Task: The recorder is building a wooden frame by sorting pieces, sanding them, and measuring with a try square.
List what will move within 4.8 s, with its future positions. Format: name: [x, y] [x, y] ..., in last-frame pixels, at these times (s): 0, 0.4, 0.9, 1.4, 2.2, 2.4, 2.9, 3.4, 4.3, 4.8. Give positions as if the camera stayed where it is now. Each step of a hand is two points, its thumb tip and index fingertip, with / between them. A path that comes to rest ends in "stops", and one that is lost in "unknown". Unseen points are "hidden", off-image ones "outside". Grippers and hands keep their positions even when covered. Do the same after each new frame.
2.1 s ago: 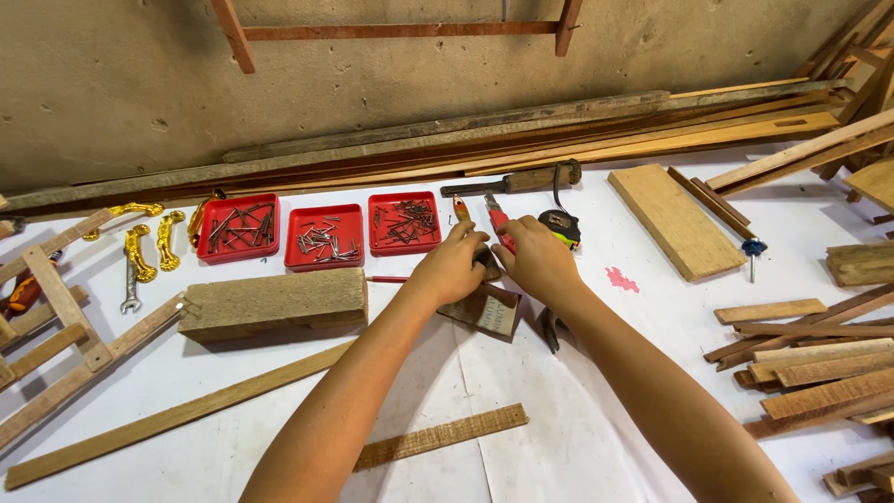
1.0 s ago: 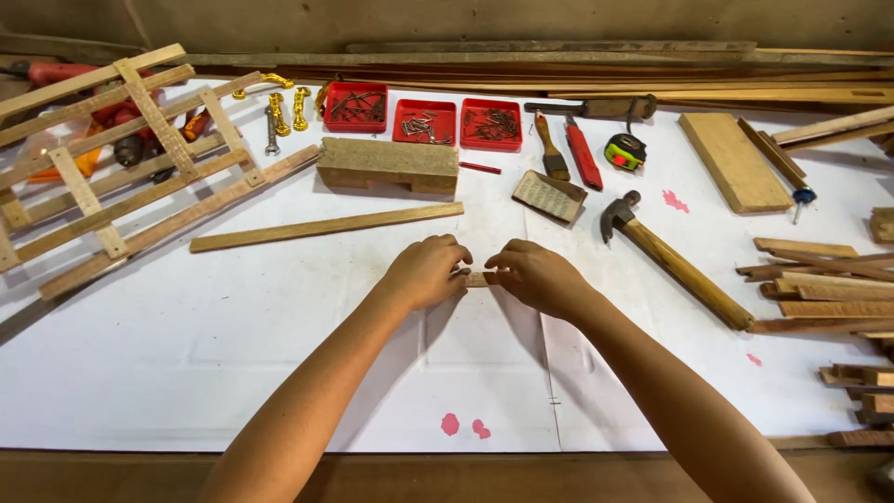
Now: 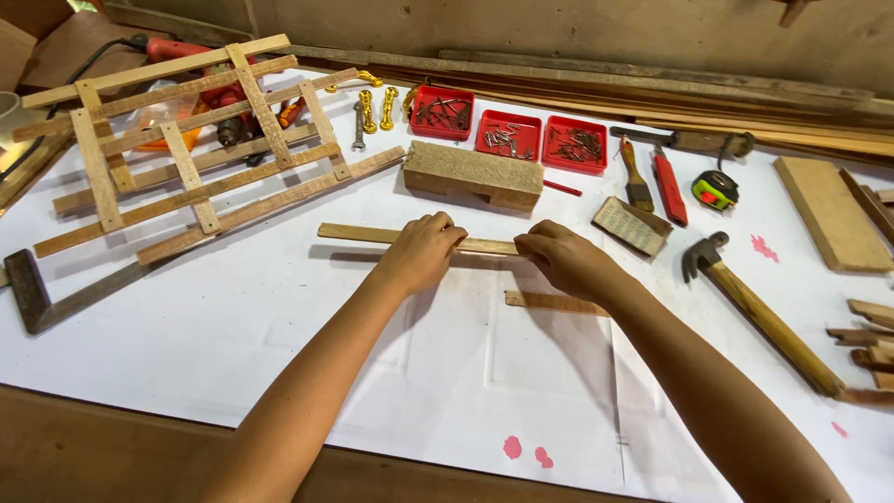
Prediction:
short wooden strip: [559, 303] [559, 303] [593, 311] [573, 307] [529, 245] [525, 228] stops
long wooden strip: [447, 243] [537, 284] [568, 290] [567, 288] [567, 288] [561, 284] [507, 277] [493, 272] stops
steel try square with dark handle: [81, 298] [81, 298] [81, 298] [81, 298] [81, 298] [81, 298] [81, 298] [81, 298] [119, 293] [133, 276]
left hand: [457, 246]/[463, 237] [537, 288]/[544, 283] [574, 317]/[572, 298] [553, 307]/[544, 297] [521, 254]/[515, 239] [526, 296]/[511, 277] [475, 282]/[467, 270] [305, 260]/[301, 239] [126, 303]/[104, 287] [140, 298]/[113, 281]
right hand: [525, 255]/[515, 243] [618, 303]/[604, 289] [620, 324]/[620, 310] [604, 320]/[608, 309] [558, 263]/[564, 250] [560, 311]/[559, 278] [520, 284]/[517, 273] [358, 257]/[349, 236] [135, 283]/[115, 271] [132, 281]/[128, 274]

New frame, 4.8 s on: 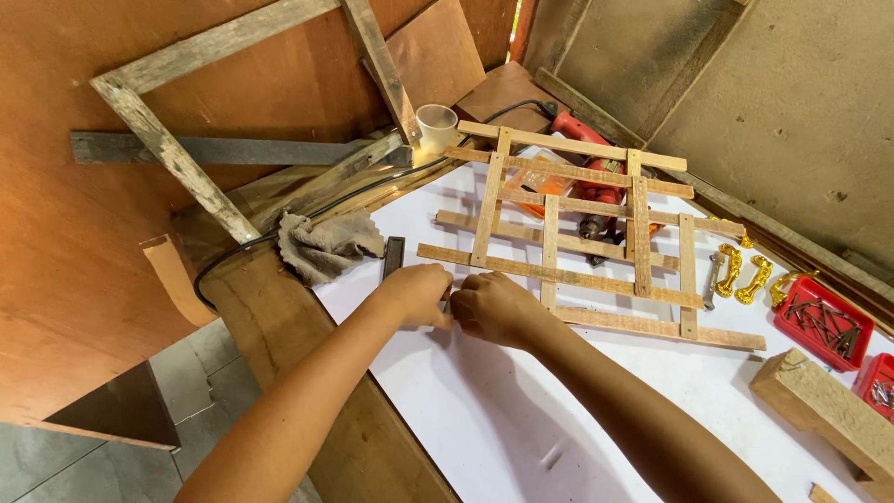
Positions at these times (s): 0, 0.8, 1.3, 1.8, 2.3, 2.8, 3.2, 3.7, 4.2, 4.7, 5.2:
long wooden strip: outside outside outside outside outside outside outside outside outside outside [674, 482]
steel try square with dark handle: [447, 300] [452, 296] [486, 282] [550, 337] [688, 444] outside outside outside outside outside outside
left hand: [447, 327]/[439, 299] [449, 323]/[431, 300] [488, 299]/[444, 294] [585, 342]/[543, 358] [744, 472]/[697, 471] outside outside outside outside outside outside
right hand: [460, 318]/[461, 311] [460, 324]/[455, 298] [498, 293]/[499, 286] [585, 331]/[597, 362] [760, 462]/[761, 476] outside outside outside outside outside outside

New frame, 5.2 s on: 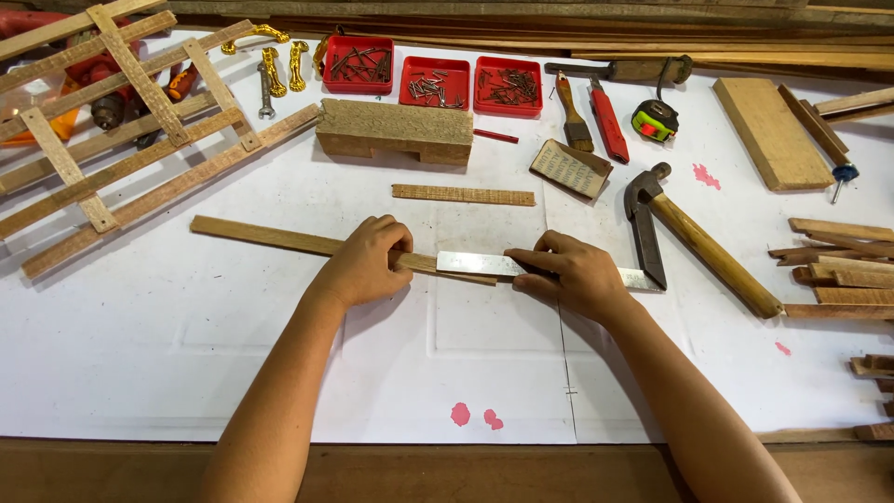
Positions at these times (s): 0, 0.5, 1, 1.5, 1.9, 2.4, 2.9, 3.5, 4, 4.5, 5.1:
long wooden strip: [342, 250] [339, 276] [339, 273] [342, 271] [361, 273] [359, 271] [357, 272] [365, 269] [365, 257] [363, 264] [364, 266]
claw hammer with wooden handle: [700, 243] [700, 243] [700, 243] [678, 242] [671, 226] [688, 225] stops
left hand: [401, 267]/[401, 259] [450, 278]/[445, 259] [448, 288]/[451, 235] [450, 279]/[445, 256] [461, 282]/[459, 258] [462, 280]/[459, 263] [466, 281]/[462, 262] [450, 279]/[460, 241] [443, 271]/[458, 236] [448, 278]/[457, 238] [448, 276]/[457, 245]
right hand: [516, 285]/[511, 255] [520, 285]/[516, 258] [517, 282]/[511, 253] [507, 284]/[498, 252] [525, 279]/[516, 251] [536, 279]/[530, 253] [540, 282]/[534, 256] [529, 273]/[527, 251] stops

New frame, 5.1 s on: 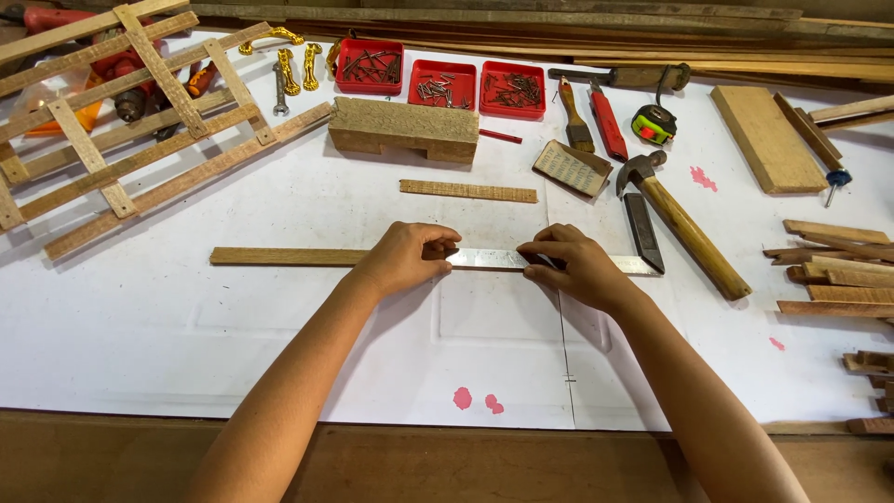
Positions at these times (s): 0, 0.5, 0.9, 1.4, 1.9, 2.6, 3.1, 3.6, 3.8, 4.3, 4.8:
red pencil: [500, 136] [500, 136] [500, 136] [506, 132] [519, 130] [475, 214] [470, 215] [465, 223] [465, 218] [465, 229] [517, 245]
left hand: [450, 270]/[458, 241] [472, 200]/[478, 179] [486, 141]/[489, 136] [484, 137]/[487, 142] [506, 145]/[510, 135] [437, 252]/[444, 228] [444, 261]/[448, 237] [444, 256]/[447, 243] [444, 257]/[446, 244] [445, 259]/[445, 243] [471, 267]/[465, 245]
right hand: [525, 273]/[522, 251] [530, 193]/[526, 171] [511, 148]/[507, 133] [504, 143]/[512, 142] [524, 143]/[529, 137] [468, 212]/[471, 220] [465, 225]/[463, 228] [456, 233]/[459, 236] [455, 235]/[459, 236] [458, 233]/[458, 235] [512, 277]/[517, 254]

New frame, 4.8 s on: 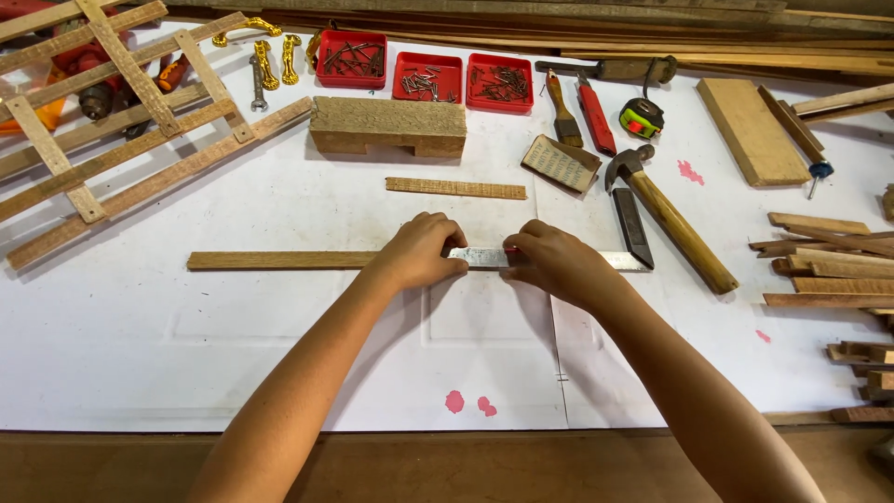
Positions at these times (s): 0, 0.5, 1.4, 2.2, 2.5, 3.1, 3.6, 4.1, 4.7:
long wooden strip: [352, 260] [352, 260] [352, 260] [352, 260] [343, 275] [354, 274] [430, 271] [446, 262] [436, 271]
steel try square with dark handle: [556, 258] [541, 253] [459, 178] [409, 189] [414, 200] [424, 207] [509, 220] [517, 218] [518, 217]
red pencil: [511, 250] hidden hidden [442, 227] [457, 255] [462, 263] [535, 273] [554, 266] [553, 264]
left hand: [465, 271]/[458, 248] [456, 236]/[452, 209] [483, 200]/[489, 204] [415, 214]/[415, 223] [420, 221]/[418, 228] [426, 230]/[416, 198] [506, 240]/[506, 210] [518, 236]/[516, 211] [518, 235]/[519, 213]
right hand: [506, 280]/[511, 257] [509, 252]/[509, 234] [441, 94]/[435, 120] [438, 239]/[438, 228] [455, 269]/[441, 255] [460, 275]/[448, 260] [534, 289]/[521, 268] [547, 283]/[539, 260] [549, 280]/[536, 260]

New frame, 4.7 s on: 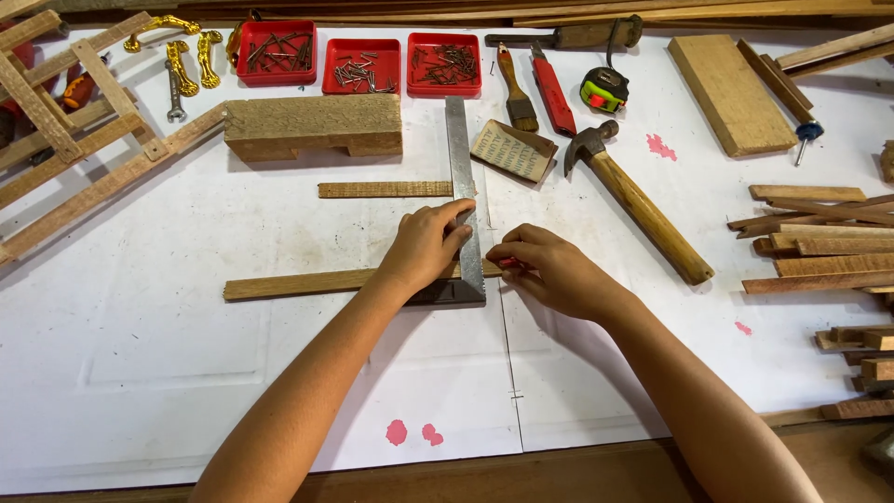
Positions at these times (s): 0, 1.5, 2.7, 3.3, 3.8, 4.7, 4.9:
red pencil: [507, 263] [505, 262] [491, 234] [499, 231] [503, 232] [501, 255] hidden
left hand: [472, 230]/[474, 205] [485, 314]/[472, 258] [478, 308]/[467, 253] [477, 309]/[467, 253] [479, 309]/[468, 253] [473, 308]/[467, 258] [470, 303]/[457, 279]
right hand: [504, 280]/[491, 258] [502, 272]/[486, 254] [489, 221]/[483, 233] [493, 227]/[488, 237] [493, 228]/[489, 241] [474, 263]/[482, 245] [477, 262]/[471, 240]

